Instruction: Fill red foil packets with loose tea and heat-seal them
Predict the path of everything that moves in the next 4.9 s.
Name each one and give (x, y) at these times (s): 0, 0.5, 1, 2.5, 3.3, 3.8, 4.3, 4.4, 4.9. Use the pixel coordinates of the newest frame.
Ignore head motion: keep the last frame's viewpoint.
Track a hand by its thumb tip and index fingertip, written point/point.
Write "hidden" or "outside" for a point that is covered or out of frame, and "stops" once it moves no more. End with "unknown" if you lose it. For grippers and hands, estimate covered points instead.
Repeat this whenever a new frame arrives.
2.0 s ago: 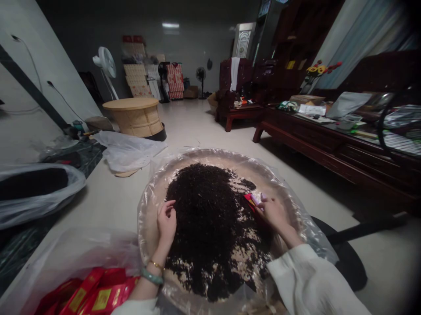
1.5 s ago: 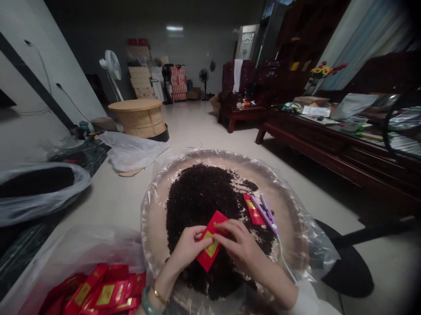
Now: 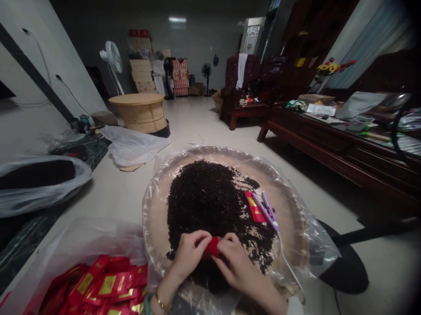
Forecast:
red foil tea packet: (212, 248) (214, 250) (213, 246) (199, 239) (181, 229) (182, 226) (195, 216) stops
left hand: (209, 236)/(213, 241) (210, 237)/(214, 239) (207, 252)/(212, 230) (197, 246)/(198, 226) (183, 231)/(178, 218) (185, 228)/(178, 215) (197, 220)/(191, 207) (198, 218)/(193, 206) (198, 216)/(194, 204)
right hand: (215, 255)/(212, 255) (210, 256)/(211, 262) (215, 238)/(203, 241) (207, 233)/(201, 236) (187, 226)/(189, 216) (190, 203)/(193, 201) (225, 180)/(218, 179) (227, 180)/(217, 178) (215, 186)/(192, 192)

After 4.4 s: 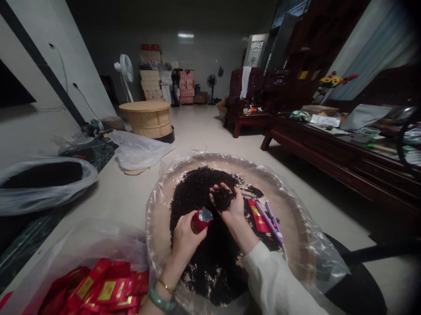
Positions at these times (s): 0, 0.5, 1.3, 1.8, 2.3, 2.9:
red foil tea packet: (201, 220) (199, 221) (182, 223) (182, 224) (187, 225) (193, 219)
left hand: (202, 225)/(198, 212) (202, 222)/(198, 210) (186, 222)/(178, 212) (186, 222)/(178, 212) (190, 224)/(182, 212) (197, 220)/(189, 209)
right hand: (232, 186)/(222, 185) (221, 192)/(197, 197) (194, 232)/(194, 203) (194, 205)/(195, 197) (199, 202)/(203, 202) (209, 183)/(197, 190)

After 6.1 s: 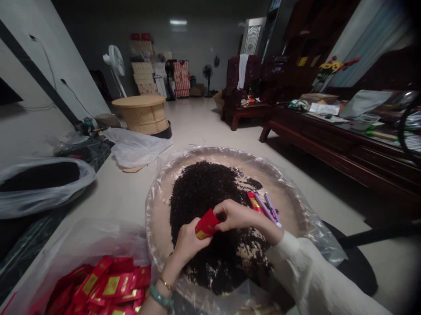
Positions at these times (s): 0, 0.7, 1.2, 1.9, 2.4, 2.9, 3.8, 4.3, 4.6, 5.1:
red foil tea packet: (207, 225) (193, 233) (206, 238) (211, 238) (212, 249) (208, 240) (212, 252) stops
purple handheld heat sealer: (268, 209) (268, 209) (268, 209) (268, 209) (268, 209) (269, 213) (225, 231) (224, 231) (227, 231) (228, 228)
left hand: (210, 237)/(204, 230) (204, 236)/(194, 228) (204, 226)/(206, 222) (214, 226)/(212, 222) (214, 226)/(213, 225) (218, 233)/(215, 225) (225, 246)/(222, 237) (225, 246)/(222, 237) (227, 248)/(223, 240) (214, 230)/(220, 235)
right hand: (219, 228)/(213, 224) (201, 248)/(201, 233) (206, 224)/(213, 228) (204, 218)/(210, 210) (202, 221)/(218, 226) (257, 198)/(265, 196) (216, 235)/(210, 227) (214, 230)/(210, 229) (218, 230)/(212, 226) (217, 227)/(214, 228)

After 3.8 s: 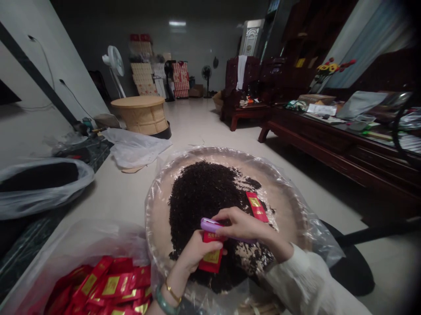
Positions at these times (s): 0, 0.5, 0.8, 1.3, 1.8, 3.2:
left hand: (225, 245)/(222, 237) (225, 245)/(222, 236) (226, 247)/(223, 239) (213, 229)/(219, 234) (214, 228)/(220, 236) (207, 224)/(219, 237)
right hand: (216, 234)/(209, 226) (214, 229)/(210, 229) (218, 229)/(212, 225) (217, 226)/(214, 227) stops

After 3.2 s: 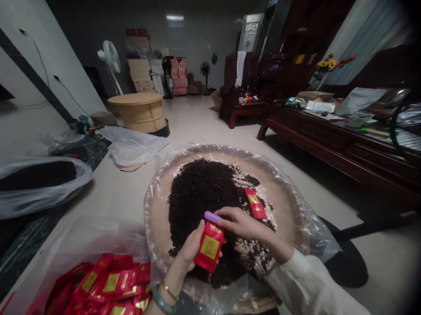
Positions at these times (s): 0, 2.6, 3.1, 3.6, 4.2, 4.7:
red foil tea packet: (255, 204) (255, 204) (255, 210) (205, 227) (209, 236) (206, 242)
purple handheld heat sealer: (226, 222) (265, 214) stops
left hand: (206, 221)/(218, 234) (190, 217)/(204, 220) (192, 219)/(203, 222) (197, 217)/(211, 223) (209, 233)/(213, 232) (202, 228)/(215, 240)
right hand: (216, 222)/(211, 218) (214, 191)/(205, 185) (243, 189)/(248, 190) (216, 247)/(208, 245) (218, 222)/(215, 213) (217, 233)/(217, 236)

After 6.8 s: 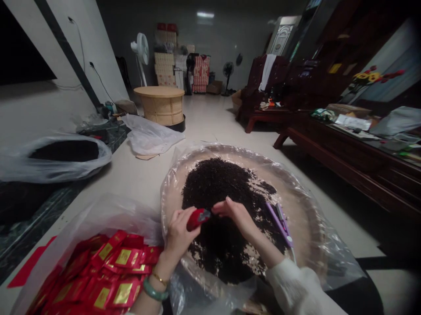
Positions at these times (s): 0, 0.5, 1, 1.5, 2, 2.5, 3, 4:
red foil tea packet: (197, 220) (173, 209) (179, 208) (184, 207) (185, 209) (196, 212) (215, 219) (219, 223)
left hand: (196, 223)/(196, 208) (177, 211)/(169, 200) (183, 211)/(176, 201) (188, 210)/(180, 199) (188, 213)/(180, 202) (199, 215)/(193, 202) (217, 222)/(215, 208) (221, 227)/(219, 210)
right hand: (223, 199)/(211, 210) (178, 215)/(181, 200) (205, 226)/(207, 222) (223, 206)/(231, 187) (190, 247)/(186, 229) (222, 208)/(225, 210) (260, 202)/(248, 195) (262, 199)/(232, 196)

